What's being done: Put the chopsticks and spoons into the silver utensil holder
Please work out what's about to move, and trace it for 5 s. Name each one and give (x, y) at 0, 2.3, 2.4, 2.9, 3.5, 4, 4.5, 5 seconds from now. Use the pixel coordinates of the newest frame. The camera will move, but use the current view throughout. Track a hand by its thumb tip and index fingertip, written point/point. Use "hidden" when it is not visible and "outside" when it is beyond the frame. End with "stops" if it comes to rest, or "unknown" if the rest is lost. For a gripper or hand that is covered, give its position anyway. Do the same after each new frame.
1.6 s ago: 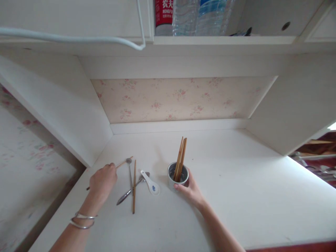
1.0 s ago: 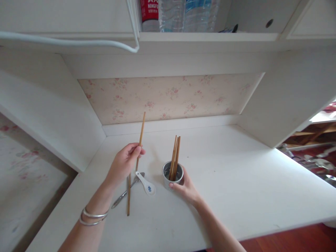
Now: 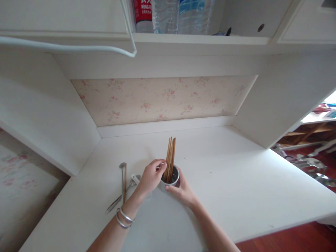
silver utensil holder: (170, 179) (162, 178) (164, 177) (164, 179) (165, 179) (166, 180) stops
wooden chopstick: (125, 186) (155, 139) (172, 134) (172, 155) (173, 157) stops
small long-handled metal spoon: (123, 179) (123, 179) (123, 179) (123, 179) (123, 179) (123, 179) (123, 181) (111, 169)
left hand: (166, 163)/(168, 161) (171, 186)/(164, 166) (172, 186)/(164, 165) (174, 186)/(164, 165) (174, 186)/(165, 165) (175, 193)/(165, 166) (124, 173)/(120, 177) (115, 163)/(112, 172)
right hand: (166, 187)/(170, 165) (153, 151)/(156, 146) (165, 147)/(169, 145) (173, 164)/(171, 166) (172, 166)/(168, 167) (174, 172)/(172, 164) stops

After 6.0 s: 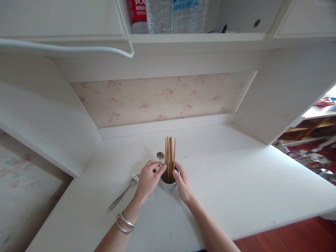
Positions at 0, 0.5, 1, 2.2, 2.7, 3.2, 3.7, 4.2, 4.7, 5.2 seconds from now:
large metal spoon: (122, 195) (122, 195) (119, 196) (167, 168) (179, 164) (177, 167) stops
white ceramic spoon: (136, 178) (136, 178) (136, 178) (136, 178) (136, 178) (136, 178) (136, 178) (143, 189) (142, 171) (167, 166)
left hand: (165, 165)/(166, 165) (177, 187)/(169, 165) (176, 190)/(167, 168) unknown
right hand: (174, 170)/(172, 162) (178, 169)/(175, 162) (126, 198)/(125, 198) (159, 174)/(161, 171) (175, 169)/(170, 167) (182, 179)/(179, 171) (168, 187)/(173, 166) stops

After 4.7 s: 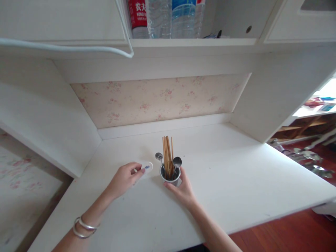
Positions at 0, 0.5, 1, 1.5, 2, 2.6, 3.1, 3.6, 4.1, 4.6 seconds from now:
silver utensil holder: (170, 176) (174, 178) (174, 178) (183, 157) (192, 144) stops
white ceramic spoon: (143, 169) (167, 165) (169, 174) (190, 137) stops
left hand: (146, 170)/(145, 174) (167, 162)/(167, 169) (167, 170)/(161, 170) (155, 175)/(149, 184) (154, 176)/(149, 185) (154, 176)/(149, 185) (154, 174)/(149, 184) (154, 173)/(148, 181) stops
right hand: (166, 183)/(173, 166) (166, 184)/(174, 165) (166, 183)/(173, 168) (180, 159)/(188, 150) (191, 143)/(198, 139) (190, 145)/(198, 137) (203, 154)/(214, 151) (154, 172)/(161, 183) (152, 174)/(156, 187) (151, 175)/(156, 188)

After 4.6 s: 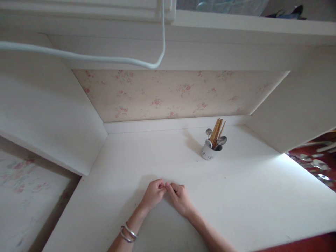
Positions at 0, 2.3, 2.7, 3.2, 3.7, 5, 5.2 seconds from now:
silver utensil holder: (210, 150) hidden (169, 190) (166, 187) (168, 188) (175, 203) (176, 202)
large metal spoon: (220, 142) (220, 142) (220, 142) (163, 163) (164, 164) hidden hidden
white ceramic spoon: (209, 143) (209, 143) (209, 143) (158, 177) (155, 168) (137, 138) (139, 140)
bunch of wooden chopsticks: (217, 132) (217, 132) (217, 132) (156, 166) (158, 171) (121, 166) (122, 166)
left hand: (168, 184)/(161, 191) (154, 159)/(155, 154) (143, 155)/(146, 149) (145, 157)/(148, 155) (148, 156)/(152, 157) (138, 143)/(138, 136) (139, 144)/(141, 138)

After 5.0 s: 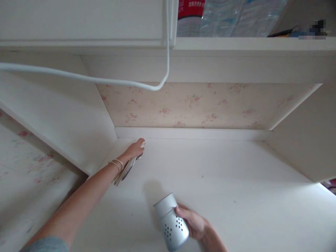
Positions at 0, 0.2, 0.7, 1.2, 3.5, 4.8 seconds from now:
white ceramic spoon: (142, 144) (145, 147) hidden hidden (152, 155) (152, 155)
bunch of wooden chopsticks: (124, 170) (126, 170) (128, 163) (129, 156) (139, 160) (136, 156)
left hand: (143, 149)/(144, 142) (144, 151)/(146, 145) (148, 150)/(150, 147) (158, 154)/(158, 149) (140, 144)/(137, 142) (137, 159)/(137, 157)
right hand: (176, 211)/(162, 209) (177, 213)/(163, 207) (177, 215)/(162, 211) (178, 214)/(162, 209) (178, 218)/(163, 209) (176, 218)/(163, 208)

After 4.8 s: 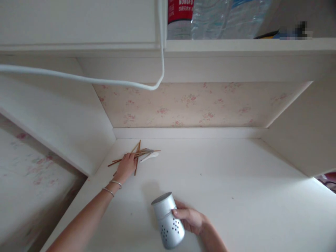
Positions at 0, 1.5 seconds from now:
silver utensil holder: (169, 220) (169, 211)
left hand: (136, 159)/(136, 157) (137, 153)/(136, 150)
right hand: (174, 214)/(161, 206) (175, 206)/(166, 200)

